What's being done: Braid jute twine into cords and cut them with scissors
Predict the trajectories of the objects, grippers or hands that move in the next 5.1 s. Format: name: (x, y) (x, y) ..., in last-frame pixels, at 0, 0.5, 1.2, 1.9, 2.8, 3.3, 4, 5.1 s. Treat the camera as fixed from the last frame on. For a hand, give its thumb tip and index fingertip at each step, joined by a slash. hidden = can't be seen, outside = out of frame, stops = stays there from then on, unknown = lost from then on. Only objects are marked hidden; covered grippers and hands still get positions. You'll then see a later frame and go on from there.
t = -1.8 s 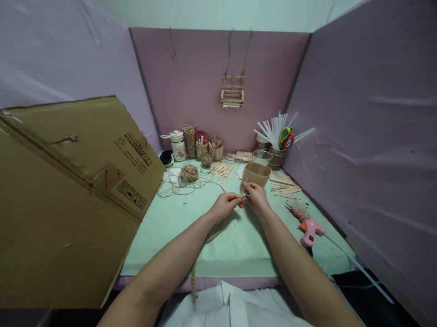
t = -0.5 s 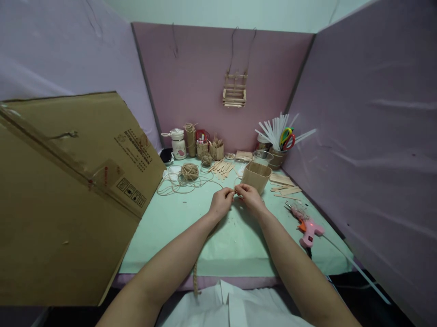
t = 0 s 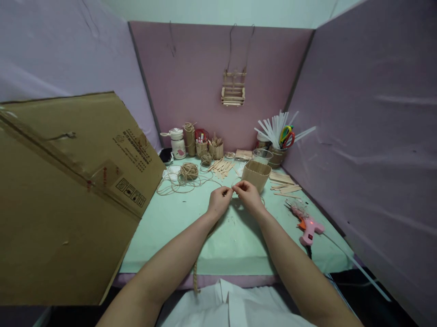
left hand: (232, 190)/(234, 194) (232, 192)/(235, 194) (231, 189)/(232, 191) (230, 190)/(231, 192) (229, 189)/(226, 191) (235, 189)/(234, 191) (240, 193)/(239, 196) (243, 196)/(244, 202)
right hand: (233, 186)/(236, 188) (234, 186)/(236, 183) (232, 186)/(233, 189) (233, 189)/(233, 192) (229, 188)/(230, 191) (233, 185)/(234, 188) (243, 178)/(245, 183) (238, 182)/(238, 187)

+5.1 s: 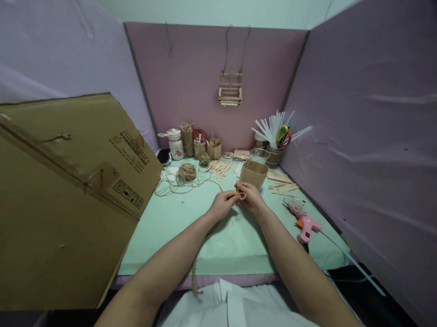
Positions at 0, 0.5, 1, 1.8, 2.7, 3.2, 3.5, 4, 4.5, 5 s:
left hand: (240, 196)/(242, 202) (236, 189)/(238, 191) (228, 190)/(231, 195) (231, 192)/(235, 196) (230, 188)/(229, 189) (230, 187)/(229, 187) (229, 187)/(228, 187) (228, 187)/(227, 190) (230, 188)/(230, 189) (230, 190)/(229, 192)
right hand: (235, 182)/(235, 187) (236, 182)/(238, 191) (231, 187)/(229, 189) (231, 186)/(233, 187) (232, 185)/(234, 182) (233, 185)/(233, 186) (232, 185)/(231, 187) (231, 188)/(230, 189) (231, 186)/(232, 188) (230, 189)/(229, 189)

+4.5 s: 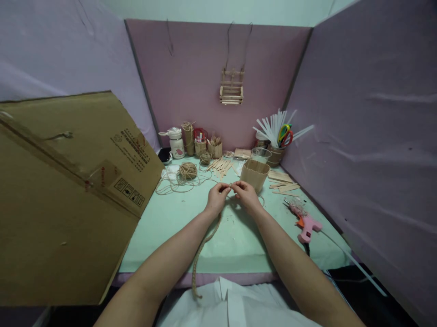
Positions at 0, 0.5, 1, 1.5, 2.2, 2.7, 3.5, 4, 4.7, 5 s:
braided jute cord: (212, 233) (214, 236) (210, 235) (210, 237) (211, 234) (212, 235) (209, 233) (212, 233) (210, 229) (234, 202)
left hand: (231, 187)/(231, 188) (231, 189)/(229, 191) (234, 191)/(234, 196) (240, 198)/(240, 204) (235, 188)/(237, 192) (237, 191)/(238, 198) (229, 189)/(232, 194) (237, 190)/(238, 196) (218, 176)/(219, 174) (207, 171)/(208, 169)
right hand: (232, 185)/(232, 187) (231, 189)/(230, 188) (231, 185)/(233, 187) (241, 180)/(243, 184) (234, 188)/(231, 186) (238, 186)/(236, 179) (232, 187)/(229, 188) (234, 183)/(235, 188) (214, 198)/(218, 196) (228, 195)/(228, 201)

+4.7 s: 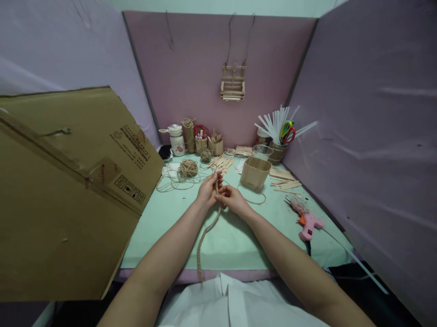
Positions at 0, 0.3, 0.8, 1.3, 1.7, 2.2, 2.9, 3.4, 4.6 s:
braided jute cord: (211, 226) (234, 199) (260, 171) (264, 152) (262, 154) (261, 161) (255, 166) (254, 171) (255, 172)
left hand: (219, 174)/(220, 172) (207, 168)/(209, 166) (210, 159)/(210, 155) (223, 145)/(224, 143) unknown
right hand: (214, 196)/(219, 193) (229, 193)/(229, 198) (292, 180)/(293, 186) (303, 157)/(298, 161) (297, 160)/(294, 161) (295, 170)/(293, 174) (268, 182)/(268, 186) (256, 176)/(255, 178) (255, 176)/(251, 179)

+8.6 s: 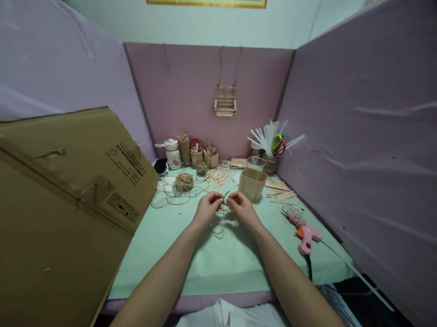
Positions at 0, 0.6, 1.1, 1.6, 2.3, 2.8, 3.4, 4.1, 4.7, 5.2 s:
braided jute cord: (223, 208) (222, 204) (225, 203) (230, 203) (235, 207) (235, 207) (232, 205) (235, 206) (230, 205) (225, 206)
red and yellow scissors: (278, 147) (278, 147) (278, 147) (278, 147) (278, 147) (276, 146) (252, 131) (191, 202) (209, 202) (210, 203)
left hand: (225, 199)/(224, 199) (221, 195)/(219, 198) (218, 194)/(216, 196) (217, 195)/(215, 196) (229, 205)/(227, 206) (228, 205)/(227, 206) (220, 197)/(218, 198) (191, 195)/(190, 193) (205, 190)/(203, 191) (191, 184)/(187, 184)
right hand: (226, 198)/(229, 199) (218, 210)/(223, 217) (217, 216)/(224, 222) (244, 191)/(245, 189) (245, 178)/(245, 174) (280, 141)/(285, 144) (273, 136)/(268, 142) (204, 213)/(201, 211) (206, 217)/(208, 209) (208, 204)/(208, 208)

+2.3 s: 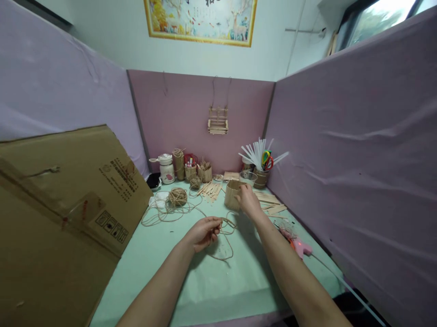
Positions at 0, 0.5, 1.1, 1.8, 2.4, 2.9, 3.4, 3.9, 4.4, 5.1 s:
braided jute cord: (229, 223) (229, 223) (226, 221) (229, 222) (224, 220) (219, 222) (218, 222) (220, 221) (212, 224) (200, 227)
red and yellow scissors: (266, 163) (266, 162) (242, 150) (185, 219) (203, 218) (204, 220) (202, 226) (205, 222) (207, 222) (214, 230)
left hand: (223, 221)/(221, 222) (222, 221)/(221, 222) (214, 213)/(212, 214) (185, 211)/(183, 209) (199, 206)/(197, 206) (185, 200)/(181, 200) (184, 200)/(180, 200) (196, 205)/(193, 205) unknown
right hand: (238, 193)/(238, 189) (269, 157)/(274, 160) (260, 155)/(257, 159) (198, 230)/(195, 228) (199, 234)/(202, 226) (202, 220)/(202, 225) (200, 222)/(202, 236) (201, 219)/(203, 230) (203, 215)/(207, 227) (219, 236)/(220, 232)

